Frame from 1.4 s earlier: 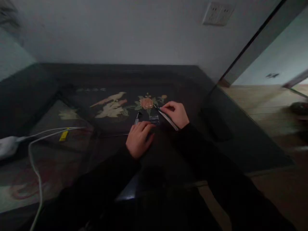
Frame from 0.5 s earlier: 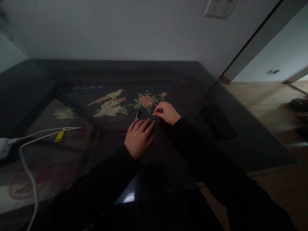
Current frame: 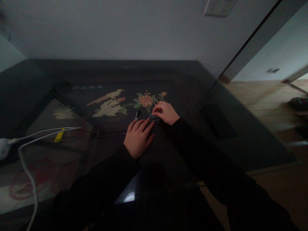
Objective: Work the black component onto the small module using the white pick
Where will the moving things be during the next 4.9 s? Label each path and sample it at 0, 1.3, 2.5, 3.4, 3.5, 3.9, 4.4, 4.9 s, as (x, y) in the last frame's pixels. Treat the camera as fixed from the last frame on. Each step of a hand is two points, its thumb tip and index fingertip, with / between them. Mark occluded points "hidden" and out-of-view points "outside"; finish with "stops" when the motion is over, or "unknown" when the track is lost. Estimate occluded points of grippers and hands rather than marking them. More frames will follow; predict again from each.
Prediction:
black razor cartridge: hidden hidden hidden hidden hidden (152, 117) (158, 119) (163, 126)
left hand: (153, 134)/(154, 123) (151, 116)/(152, 116) (152, 117)/(151, 117) (153, 118)/(152, 117) (153, 118)/(151, 117) (153, 115)/(152, 115) (159, 120)/(155, 119) (161, 127)/(159, 125)
right hand: (152, 113)/(153, 114) (152, 124)/(153, 114) (152, 124)/(153, 114) (152, 123)/(153, 114) (152, 123)/(153, 114) (153, 123)/(154, 114) (158, 122)/(153, 120) (166, 128)/(157, 128)

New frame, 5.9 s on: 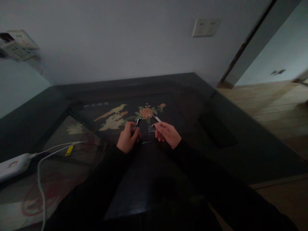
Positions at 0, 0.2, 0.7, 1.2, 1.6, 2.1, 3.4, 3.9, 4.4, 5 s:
silver and black razor handle: (136, 126) (141, 126) (143, 126) (141, 125) (141, 130) (147, 136) (160, 130) (159, 132) (155, 130) (153, 131)
black razor cartridge: (154, 127) (154, 125) (150, 130) (148, 134) (149, 137) (157, 147) (147, 135) (148, 136) (142, 130) (137, 131)
left hand: (140, 129)/(137, 127) (144, 130)/(143, 126) (149, 137)/(150, 131) (149, 136)/(149, 134) (151, 138)/(152, 137) (161, 150)/(159, 148) (148, 136)/(148, 132) (150, 138)/(150, 135) (144, 132)/(143, 128) (138, 131)/(138, 127)
right hand: (153, 125)/(153, 128) (153, 126)/(154, 126) (148, 132)/(152, 132) (149, 131)/(151, 134) (147, 139)/(148, 136) (147, 142)/(147, 136) (149, 133)/(154, 136) (146, 136)/(155, 139) (155, 132)/(153, 133) (154, 134)/(149, 131)

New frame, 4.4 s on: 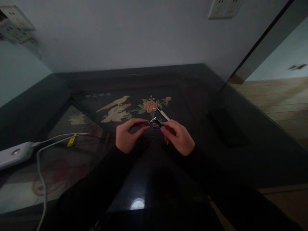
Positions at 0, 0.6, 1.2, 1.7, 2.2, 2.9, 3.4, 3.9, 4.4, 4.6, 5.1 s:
silver and black razor handle: (161, 125) (160, 126) (157, 129) (156, 130) (156, 130) (157, 130) (158, 131) (158, 129) (163, 128) stops
left hand: (148, 127)/(148, 122) (142, 126)/(143, 121) (143, 125)/(145, 124) (143, 126)/(145, 124) (143, 127)/(147, 126) (143, 129)/(147, 128) (145, 130)/(149, 129) (144, 128)/(147, 126) (147, 137)/(148, 112) (149, 135)/(150, 118) (149, 135)/(150, 119)
right hand: (160, 128)/(158, 128) (160, 130)/(154, 126) (158, 134)/(153, 130) (157, 134)/(153, 131) (157, 134)/(151, 131) (158, 135)/(150, 130) (159, 136)/(150, 131) (158, 134)/(150, 128) (161, 130)/(155, 125) stops

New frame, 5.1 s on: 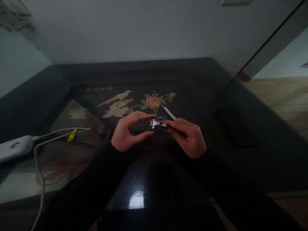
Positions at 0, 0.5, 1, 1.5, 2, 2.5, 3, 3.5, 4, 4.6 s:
left hand: (153, 133)/(155, 116) (156, 132)/(157, 116) (156, 133)/(156, 116) (154, 125)/(155, 120) (154, 127)/(153, 127) (154, 126)/(152, 126) (154, 126)/(153, 125) (154, 126)/(155, 115) (155, 133)/(155, 116) (155, 133)/(155, 116)

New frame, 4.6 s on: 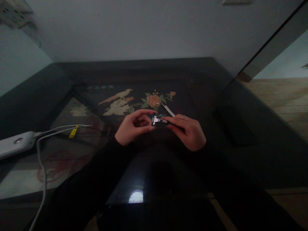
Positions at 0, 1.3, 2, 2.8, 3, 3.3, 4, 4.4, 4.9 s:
silver and black razor handle: (168, 124) (169, 125) (167, 127) (185, 120) (183, 123) (180, 124) (184, 116) stops
black razor cartridge: (153, 120) (154, 118) (154, 118) (178, 102) (173, 105) (171, 107) (178, 109) stops
left hand: (156, 130)/(156, 113) (157, 123)/(152, 118) (153, 121)/(156, 115) (171, 141)/(176, 137) (174, 142)/(181, 132) (174, 143)/(180, 132) (171, 145)/(178, 135) stops
right hand: (168, 125)/(160, 118) (165, 127)/(163, 123) (163, 129)/(161, 127) (180, 115)/(178, 117) (177, 117)/(175, 120) (174, 119)/(172, 123) (183, 116)/(183, 112) stops

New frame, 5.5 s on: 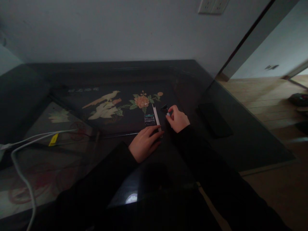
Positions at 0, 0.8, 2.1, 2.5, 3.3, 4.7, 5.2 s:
small clear cartridge tray: (150, 119) (150, 119) (149, 119) (147, 125) (146, 127) (149, 130) (149, 130)
left hand: (159, 142)/(164, 133) (159, 142)/(165, 134) (154, 133)/(158, 131) (142, 124)/(142, 123) (143, 125)/(144, 123) (147, 123)/(144, 120) (147, 120)/(146, 120)
right hand: (168, 116)/(168, 112) (168, 117)/(166, 114) (148, 124)/(148, 116) (145, 130)/(146, 121) (149, 124)/(147, 123) (143, 123)/(142, 123) (144, 121)/(145, 122)

